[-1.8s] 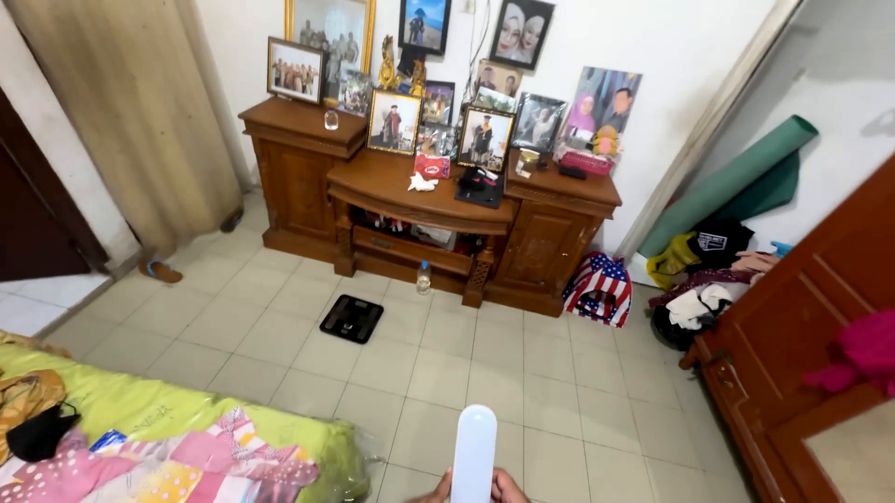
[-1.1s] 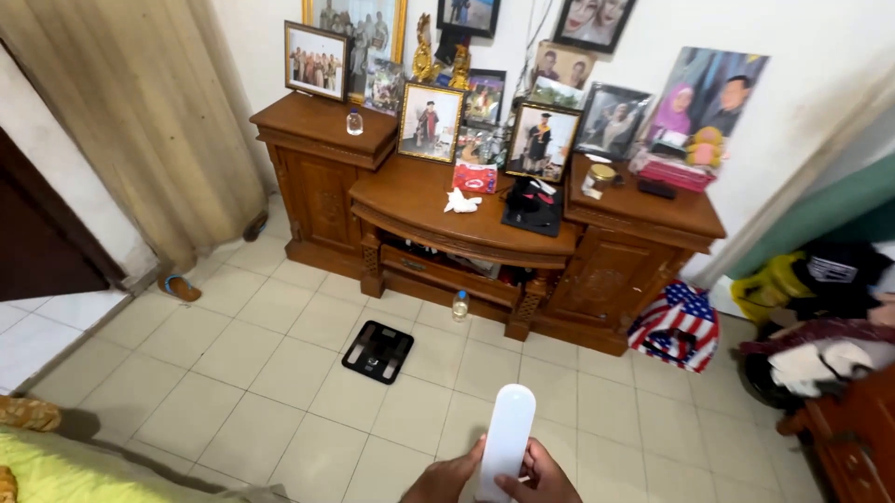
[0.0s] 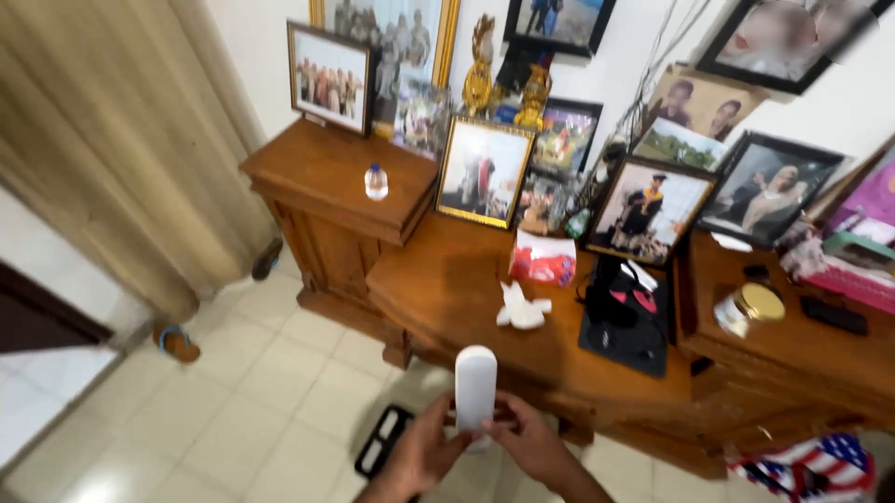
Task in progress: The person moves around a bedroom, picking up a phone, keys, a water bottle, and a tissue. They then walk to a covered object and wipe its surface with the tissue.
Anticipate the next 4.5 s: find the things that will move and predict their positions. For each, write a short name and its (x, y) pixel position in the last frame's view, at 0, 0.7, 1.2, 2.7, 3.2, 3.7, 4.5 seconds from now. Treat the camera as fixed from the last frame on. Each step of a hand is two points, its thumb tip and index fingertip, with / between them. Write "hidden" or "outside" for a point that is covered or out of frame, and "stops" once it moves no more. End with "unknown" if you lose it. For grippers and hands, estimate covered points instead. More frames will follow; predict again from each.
white oblong device: (475, 393) (427, 242) (349, 168) hidden hidden hidden hidden
crumpled white tissue: (522, 309) (514, 322) (397, 208) (414, 373) outside outside outside
left hand: (475, 430)/(467, 406) (435, 258)/(421, 255) (354, 179)/(344, 174) (415, 260)/(418, 231) unknown
right hand: (485, 419)/(480, 396) (510, 337)/(530, 314) (396, 224)/(400, 216) (392, 371)/(406, 373) outside outside outside

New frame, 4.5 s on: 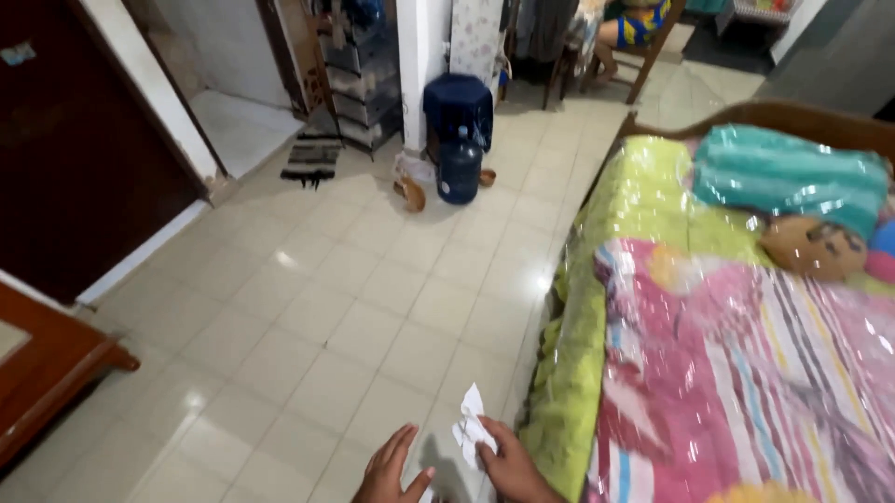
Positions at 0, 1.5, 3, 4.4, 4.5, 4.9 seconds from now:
crumpled white tissue: (473, 428) (520, 167) (509, 44) (479, 61) (475, 70) (463, 90)
left hand: (429, 471)/(414, 428) (517, 147)/(520, 141) (502, 41)/(486, 39) (491, 50)/(480, 52) (486, 60)/(476, 61) (474, 85)/(462, 81)
right hand: (479, 443)/(475, 419) (525, 171)/(522, 170) (516, 37)/(511, 38) (490, 58)/(483, 57) (485, 67)/(480, 67) (474, 88)/(469, 87)

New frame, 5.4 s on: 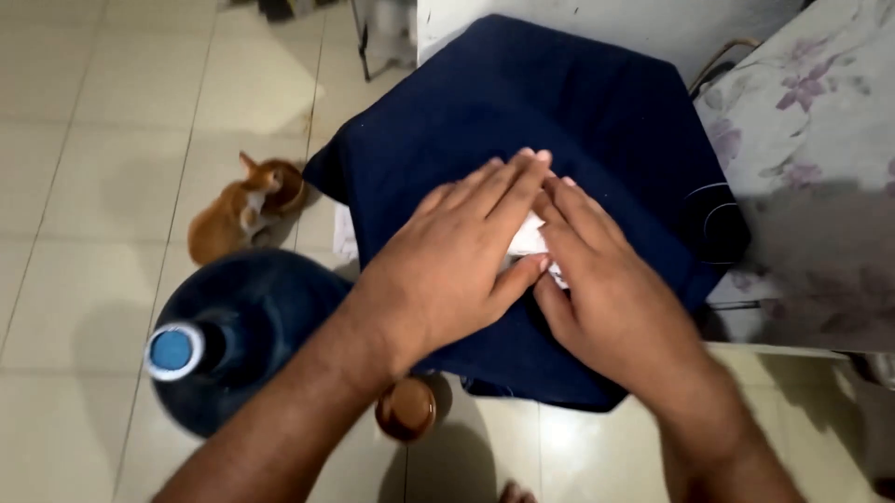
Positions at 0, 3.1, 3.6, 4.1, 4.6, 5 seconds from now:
crumpled white tissue: (533, 240) (472, 241) (445, 193) (575, 104) (413, 232) (556, 125)
left hand: (544, 256)/(545, 163) (432, 269)/(407, 174) (436, 277)/(384, 178) (432, 235)/(392, 157) (413, 202)/(385, 133) (431, 209)/(396, 142)
right hand: (539, 269)/(523, 199) (631, 363)/(667, 324) (462, 214)/(448, 156) (604, 102)/(585, 72) (428, 218)/(403, 212) (582, 126)/(566, 92)

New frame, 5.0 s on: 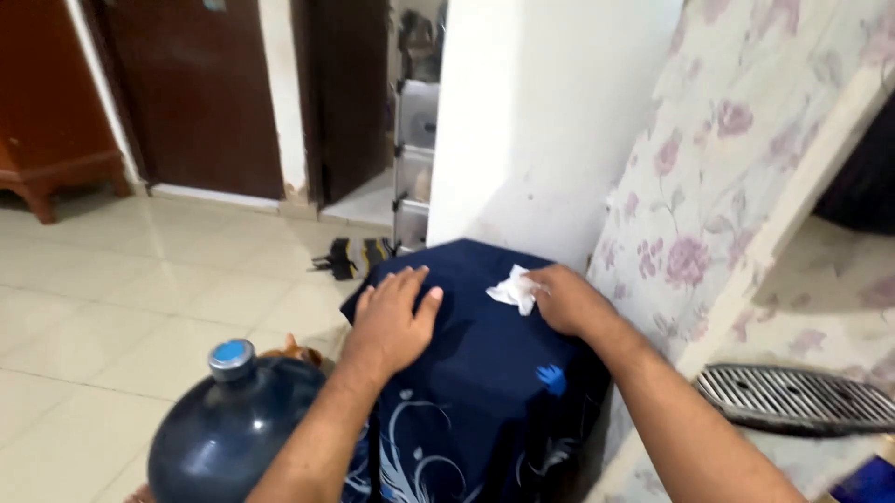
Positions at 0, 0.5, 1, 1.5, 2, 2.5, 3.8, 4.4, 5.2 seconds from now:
crumpled white tissue: (515, 289) (461, 322) (497, 290) (436, 278) (489, 267) (452, 260) (436, 308) (514, 308) (500, 341)
left hand: (439, 293)/(425, 273) (448, 295)/(435, 273) (445, 284)/(429, 269) (437, 269)/(417, 257) (438, 276)/(420, 264) (434, 269)/(418, 265) (438, 268)/(425, 266) (434, 260)/(429, 267) (436, 278)/(430, 274)
right hand: (530, 291)/(520, 278) (483, 324)/(467, 306) (515, 286)/(505, 276) (444, 276)/(433, 265) (503, 271)/(492, 258) (463, 260)/(453, 248) (449, 301)/(426, 293) (537, 313)/(518, 299) (524, 343)/(510, 334)

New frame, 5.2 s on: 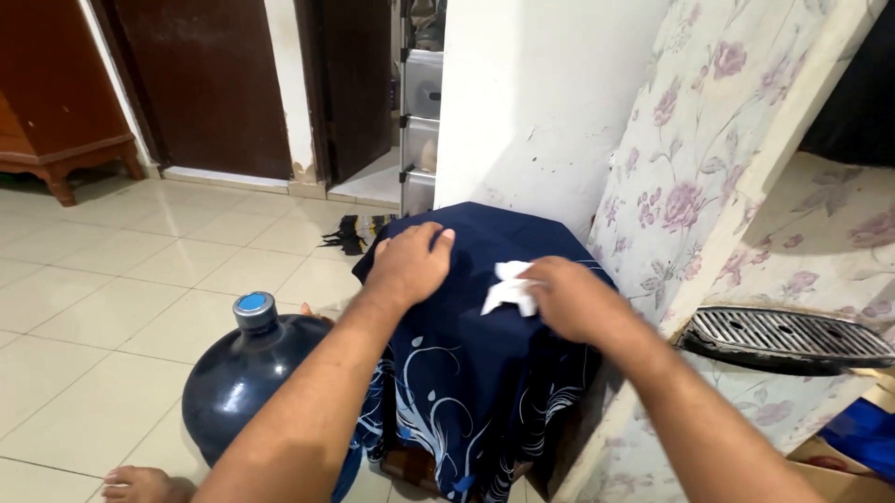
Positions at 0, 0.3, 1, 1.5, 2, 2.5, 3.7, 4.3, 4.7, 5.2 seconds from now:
crumpled white tissue: (510, 288) (542, 285) (509, 287) (480, 240) (478, 233) (520, 233) (532, 239) (407, 221) (480, 219) (527, 241)
left hand: (449, 229)/(443, 228) (462, 236)/(453, 238) (456, 235)/(449, 237) (448, 230)/(436, 225) (444, 231)/(426, 222) (448, 236)/(430, 228) (448, 230)/(428, 222) (450, 230)/(425, 215) (459, 244)/(431, 230) (464, 227)/(440, 217)
right hand: (534, 288)/(521, 282) (567, 288)/(554, 277) (531, 286)/(518, 280) (484, 245)/(477, 231) (491, 234)/(484, 224) (529, 231)/(522, 220) (552, 241)/(541, 235) (425, 236)/(414, 223) (496, 219)/(488, 208) (555, 242)/(539, 231)

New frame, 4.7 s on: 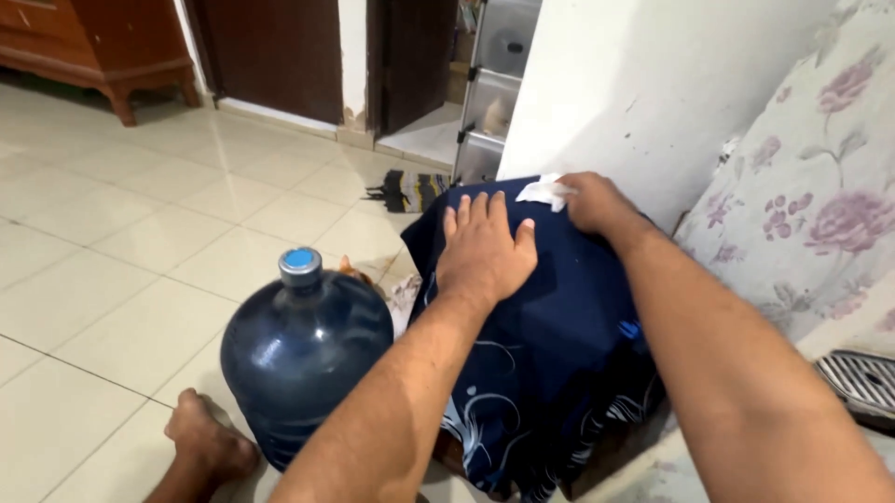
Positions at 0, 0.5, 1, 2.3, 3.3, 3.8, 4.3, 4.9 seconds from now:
crumpled white tissue: (545, 191) (602, 224) (568, 236) (569, 203) (520, 188) (535, 199) (489, 216) (585, 239)
left hand: (533, 219)/(498, 197) (539, 199)/(509, 184) (536, 227)/(510, 212) (544, 205)/(521, 196) (503, 182)/(482, 190) (487, 172)/(469, 180) (483, 176)/(463, 180) (513, 194)/(492, 197)
right hand: (565, 194)/(556, 180) (636, 229)/(617, 214) (593, 247)/(577, 237) (600, 210)/(584, 196) (547, 188)/(531, 177) (560, 200)/(544, 188) (508, 219)/(484, 216) (618, 249)/(590, 238)

